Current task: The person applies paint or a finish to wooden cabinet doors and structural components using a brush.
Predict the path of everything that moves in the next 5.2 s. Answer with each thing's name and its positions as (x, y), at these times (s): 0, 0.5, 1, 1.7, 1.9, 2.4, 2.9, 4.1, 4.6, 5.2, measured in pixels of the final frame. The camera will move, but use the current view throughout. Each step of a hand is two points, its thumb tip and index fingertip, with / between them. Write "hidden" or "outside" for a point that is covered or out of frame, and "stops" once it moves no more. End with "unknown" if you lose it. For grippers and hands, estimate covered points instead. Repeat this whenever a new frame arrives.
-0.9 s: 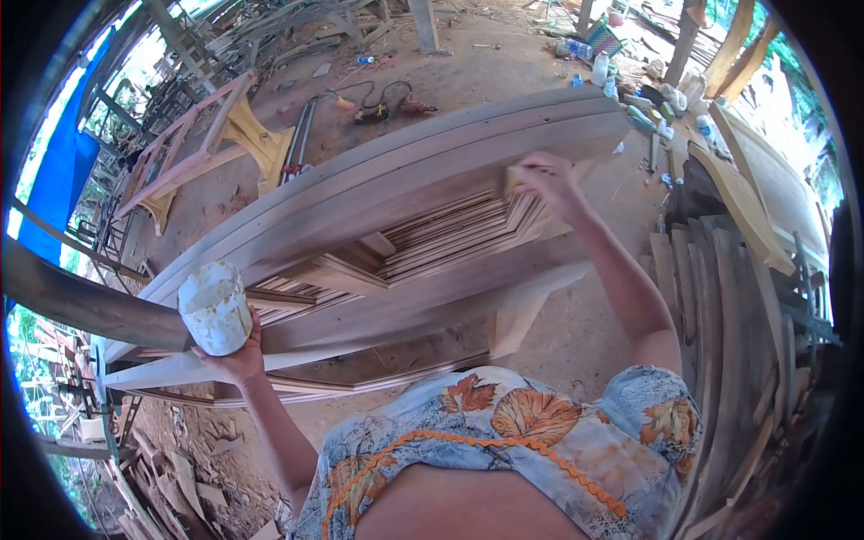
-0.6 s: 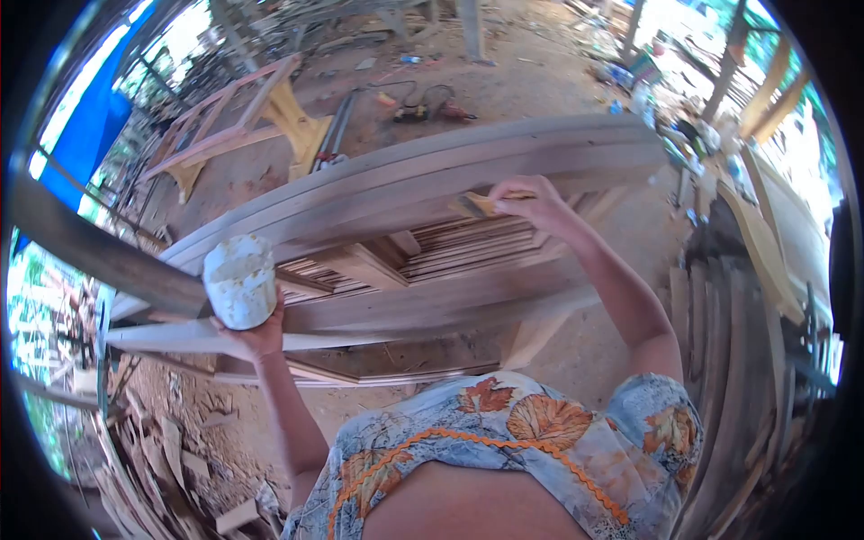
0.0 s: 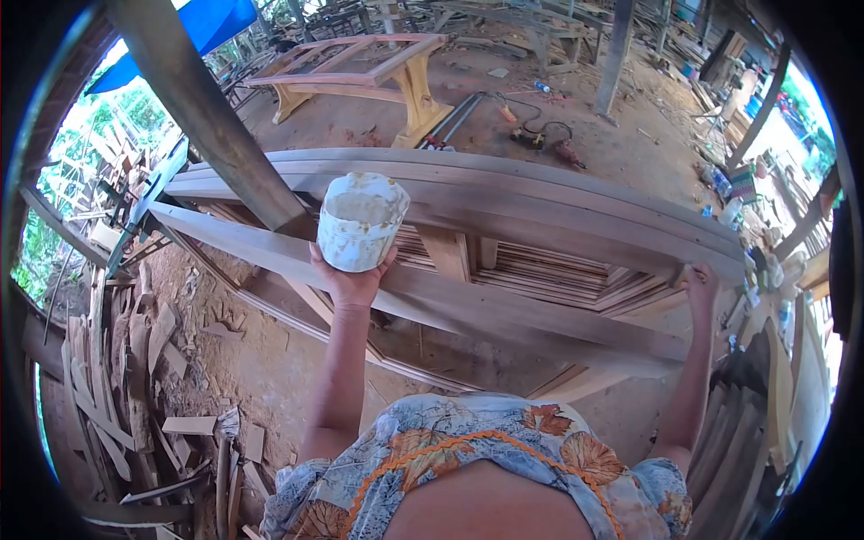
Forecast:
white stained plastic container: (360, 223) (239, 321) (213, 342) (232, 325) (230, 333) (224, 340) (191, 313) (192, 303) (189, 307) (196, 292)
wooden-handled paintbrush: (682, 281) (475, 237) (308, 212) (519, 265) (464, 259) (388, 267) (233, 249) (278, 291) (238, 283) (287, 299)
left hand: (308, 244)/(345, 218) (206, 345)/(233, 312) (187, 365)/(212, 339) (200, 341)/(230, 320) (199, 349)/(228, 328) (194, 358)/(221, 338) (170, 323)/(191, 310) (172, 302)/(194, 299) (170, 305)/(192, 303) (175, 289)/(197, 288)
right hand: (690, 267)/(690, 268) (471, 214)/(485, 223) (318, 220)/(317, 214) (525, 270)/(526, 267) (469, 265)/(473, 261) (388, 257)/(397, 265) (229, 252)/(238, 260) (267, 309)/(282, 304) (238, 303)/(237, 298) (282, 317)/(285, 312)

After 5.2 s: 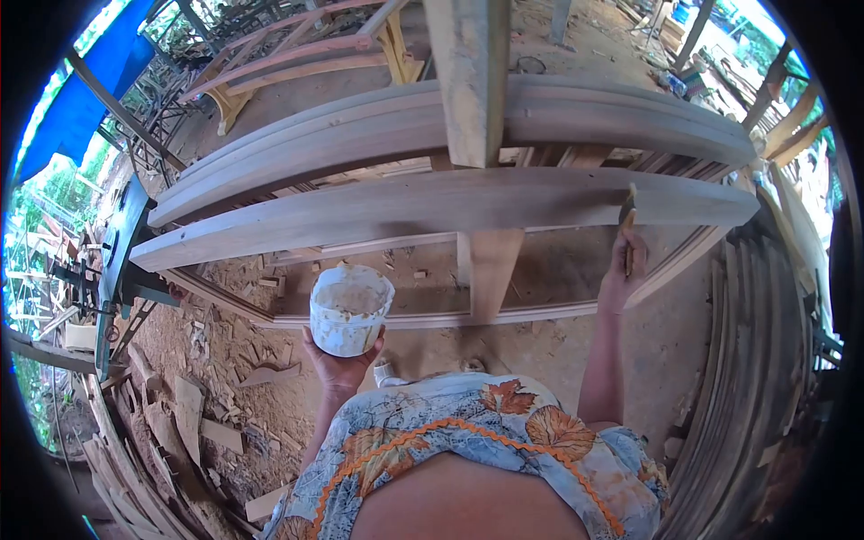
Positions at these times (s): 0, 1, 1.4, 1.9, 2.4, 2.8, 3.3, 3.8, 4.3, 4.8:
white stained plastic container: (350, 310) (166, 283) (157, 223) (163, 221) stops
wooden-handled paintbrush: (628, 216) (217, 249) (456, 258) (274, 265) (451, 266) (282, 243) (341, 195) (320, 194) (227, 215) (391, 94)
left hand: (303, 326)/(344, 305) (147, 301)/(165, 274) (138, 246)/(155, 220) (142, 242)/(161, 216) stops
right hand: (622, 241)/(626, 233) (227, 268)/(225, 260) (452, 269)/(459, 261) (279, 302)/(276, 297) (443, 280)/(444, 278) (282, 259)/(277, 255) (351, 182)/(360, 178) (315, 194)/(327, 190) (228, 192)/(238, 193) (381, 93)/(393, 91)

